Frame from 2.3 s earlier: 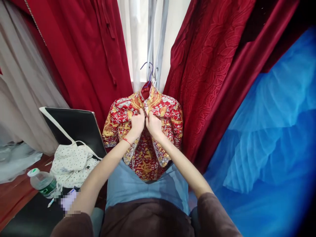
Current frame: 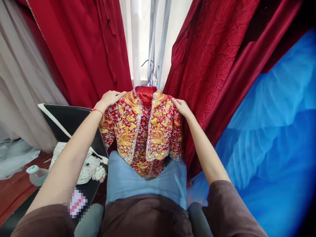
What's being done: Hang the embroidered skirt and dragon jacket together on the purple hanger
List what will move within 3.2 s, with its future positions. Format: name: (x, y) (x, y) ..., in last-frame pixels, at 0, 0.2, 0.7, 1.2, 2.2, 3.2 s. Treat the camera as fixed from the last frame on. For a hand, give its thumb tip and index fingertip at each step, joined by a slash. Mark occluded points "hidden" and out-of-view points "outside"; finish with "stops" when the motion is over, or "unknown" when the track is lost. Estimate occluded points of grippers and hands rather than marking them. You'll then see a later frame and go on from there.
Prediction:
red and gold embroidered dragon jacket: (144, 126) (145, 122) (144, 121) (144, 121) (146, 117) (148, 121)
left hand: (124, 92)/(121, 98) (121, 93)/(117, 102) (121, 101)/(117, 102) (123, 102)/(115, 97) (132, 146)/(130, 146) (147, 162)/(144, 163)
right hand: (172, 97)/(174, 105) (174, 96)/(179, 106) (171, 112)/(175, 104) (178, 112)/(180, 112) (154, 149)/(154, 151) (152, 158)/(154, 162)

